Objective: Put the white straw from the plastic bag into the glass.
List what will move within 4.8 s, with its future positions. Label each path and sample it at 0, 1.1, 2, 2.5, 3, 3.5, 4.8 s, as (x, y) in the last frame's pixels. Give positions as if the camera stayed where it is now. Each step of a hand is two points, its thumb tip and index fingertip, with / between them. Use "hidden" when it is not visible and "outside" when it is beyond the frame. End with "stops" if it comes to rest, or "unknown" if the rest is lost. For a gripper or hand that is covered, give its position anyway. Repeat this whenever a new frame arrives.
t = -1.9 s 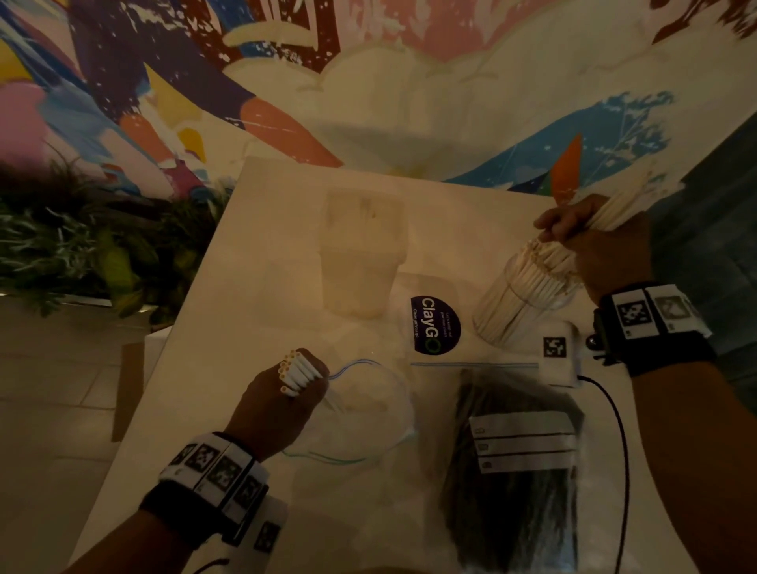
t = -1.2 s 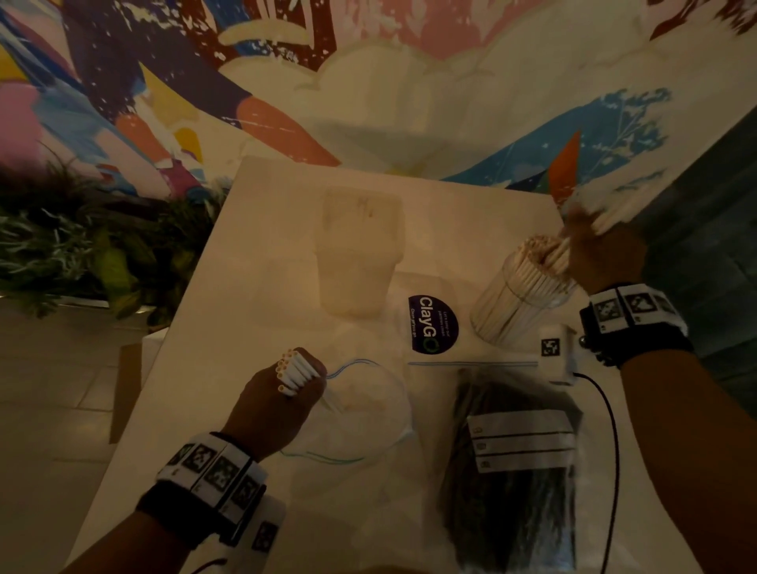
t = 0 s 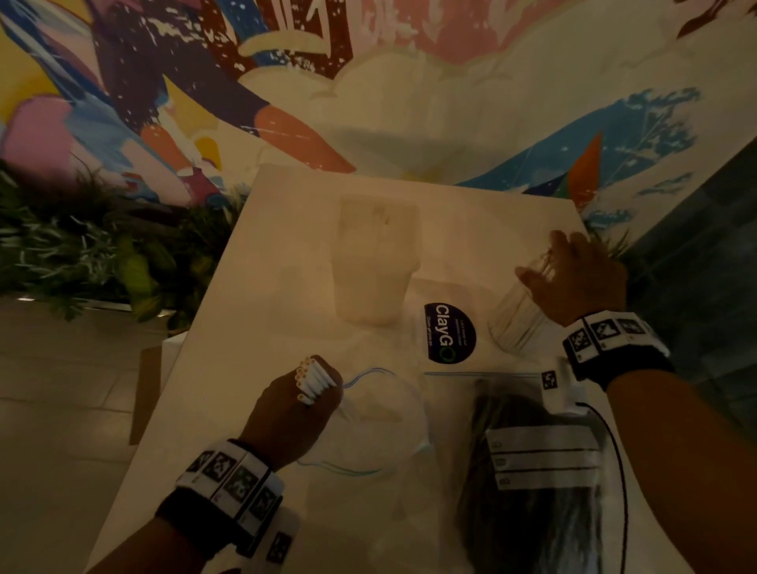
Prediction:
bunch of white straws: (318, 382) (409, 374) (405, 383) (474, 368) (467, 421) (496, 447) (450, 365)
clear zip bag: (369, 447) (340, 451) (372, 425) (349, 416) (321, 421) (357, 361) (357, 361)
left hand: (339, 394)/(333, 382) (333, 426)/(304, 375) (305, 343)/(302, 322) (296, 353)/(299, 373) (273, 377)/(265, 387) (281, 395)/(268, 427) (263, 357)/(264, 383)
right hand: (519, 263)/(552, 241) (388, 346)/(381, 373) (371, 388)/(381, 411) (422, 376)/(411, 376) (415, 408)/(406, 436) (446, 450)/(465, 466) (414, 389)/(418, 396)

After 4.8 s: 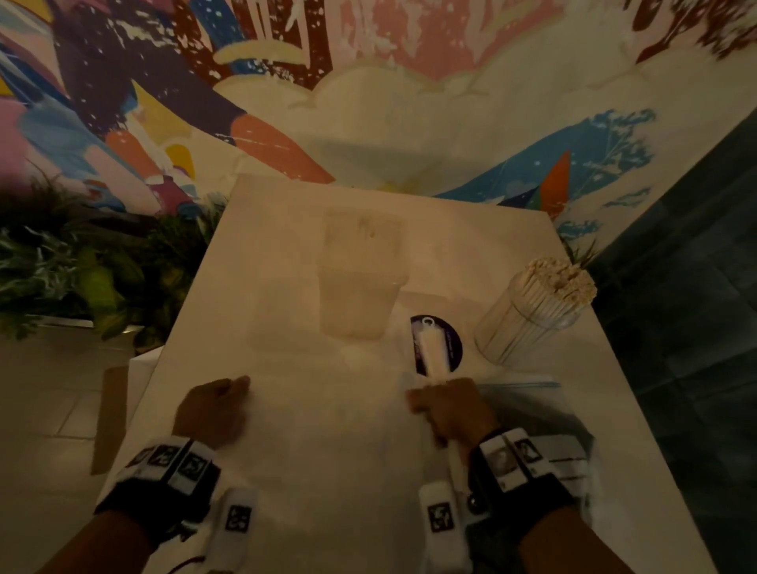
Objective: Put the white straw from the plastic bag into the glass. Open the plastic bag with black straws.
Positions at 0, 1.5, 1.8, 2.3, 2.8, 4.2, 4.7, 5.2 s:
bunch of white straws: (441, 379) (660, 226) (678, 227) (686, 251) (610, 257) hidden hidden hidden
zip bag of black straws: (544, 450) (544, 450) (544, 450) (544, 450) (544, 450) (544, 450) (544, 450) (611, 470)
left hand: (246, 376)/(247, 404) (586, 327)/(533, 257) (580, 325)/(546, 265) (578, 325)/(541, 268) (578, 327)/(538, 265) (553, 321)/(530, 265) (499, 377)/(474, 359) (577, 398)/(565, 394)
right hand: (405, 405)/(410, 412) (604, 197)/(593, 238) (614, 200)/(637, 242) (648, 208)/(622, 252) (575, 235)/(633, 201) (546, 267)/(530, 261) (642, 294)/(639, 283) (619, 374)/(607, 411)

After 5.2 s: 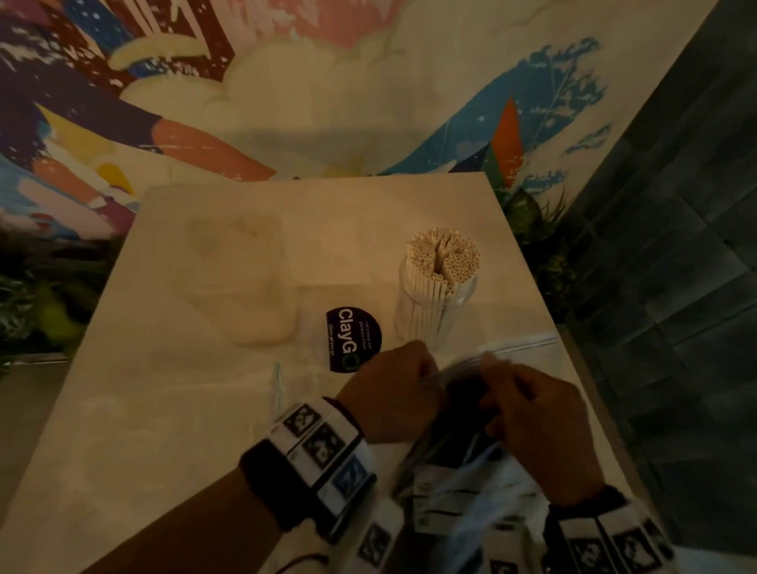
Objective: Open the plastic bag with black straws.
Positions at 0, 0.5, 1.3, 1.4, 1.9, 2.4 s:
zip bag of black straws: (473, 462) (467, 559) outside outside outside (154, 559)
left hand: (446, 385)/(433, 382) (441, 487)/(439, 473) (27, 499)/(74, 497) (56, 486)/(58, 516) (108, 442)/(104, 489) (132, 418)/(139, 432)
right hand: (484, 354)/(479, 394) (500, 439)/(492, 479) outside/(41, 482) (68, 451)/(69, 481) (128, 450)/(113, 475) (167, 425)/(162, 450)

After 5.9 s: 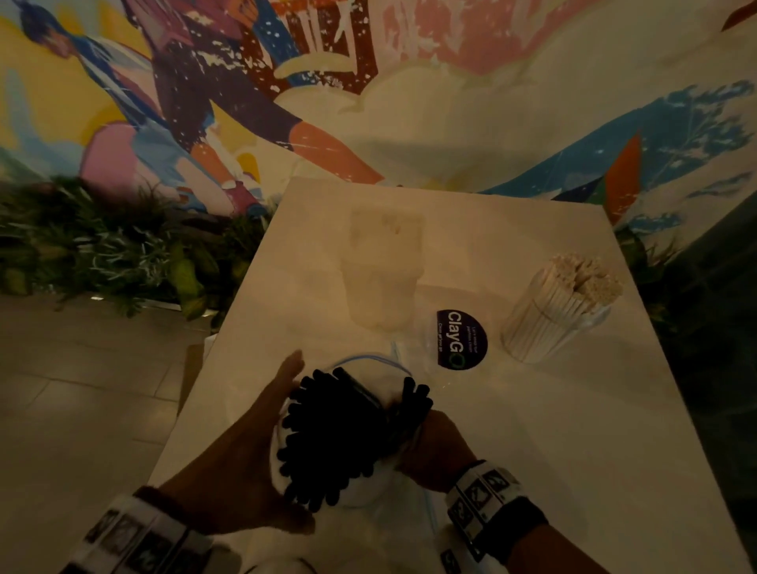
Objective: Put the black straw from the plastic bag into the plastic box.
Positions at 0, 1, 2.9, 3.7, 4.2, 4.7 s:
zip bag of black straws: (345, 438) (339, 429) (347, 416) (346, 417) (339, 419) (326, 427)
bunch of black straws: hidden (418, 389) (461, 157) (415, 239) (385, 262) (385, 262)
left hand: (311, 544)/(303, 359) (335, 441)/(310, 340) (320, 413)/(301, 335) (316, 415)/(298, 340) (314, 417)/(297, 341) (324, 474)/(296, 334)
right hand: (376, 452)/(382, 394) (382, 397)/(390, 382) (430, 122)/(446, 120) (396, 194)/(405, 215) (473, 190)/(486, 168) (361, 411)/(379, 330)

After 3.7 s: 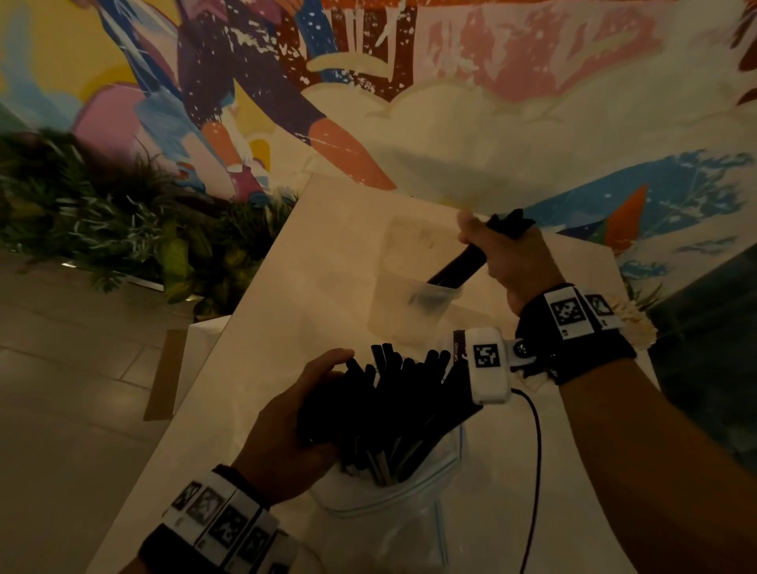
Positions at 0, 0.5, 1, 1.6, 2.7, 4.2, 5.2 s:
zip bag of black straws: (388, 438) (386, 440) (377, 448) (372, 448) (376, 449) (372, 434) (371, 440)
bunch of black straws: (471, 260) (434, 278) (434, 278) (434, 278) (434, 278) (434, 278) hidden
bunch of black straws: hidden hidden hidden (418, 409) (452, 426) (496, 221) (429, 271)
left hand: (353, 431)/(344, 349) (357, 434)/(346, 351) (368, 499)/(353, 344) (370, 443)/(361, 355) (350, 435)/(350, 365) (335, 422)/(340, 354) (344, 422)/(343, 359)
right hand: (461, 212)/(464, 234) (566, 224)/(573, 204) (407, 434)/(436, 351) (394, 422)/(415, 360) (405, 432)/(446, 446) (519, 141)/(495, 160) (437, 426)/(469, 295)

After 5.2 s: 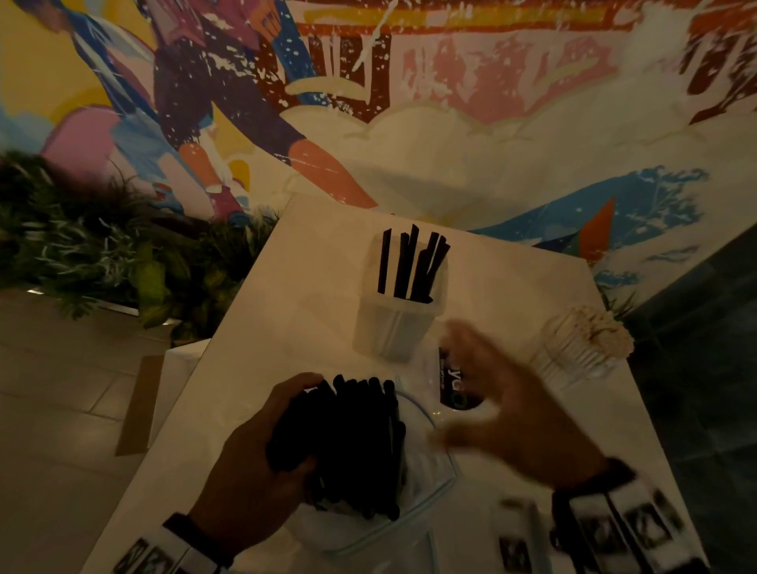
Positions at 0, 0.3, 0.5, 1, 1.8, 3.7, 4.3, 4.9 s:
bunch of black straws: hidden hidden hidden (426, 433) (443, 448) (531, 202) (464, 262) (425, 274)
left hand: (330, 449)/(326, 383) (347, 461)/(341, 374) (349, 482)/(342, 373) (357, 461)/(348, 380) (335, 454)/(346, 380) (330, 451)/(340, 384) (331, 448)/(338, 380) (326, 450)/(333, 383)
right hand: (425, 449)/(452, 312) (346, 523)/(406, 351) (356, 469)/(408, 352) (381, 466)/(417, 389) (407, 456)/(412, 447) (494, 199)/(522, 190) (452, 224)/(459, 236) (418, 253)/(476, 213)

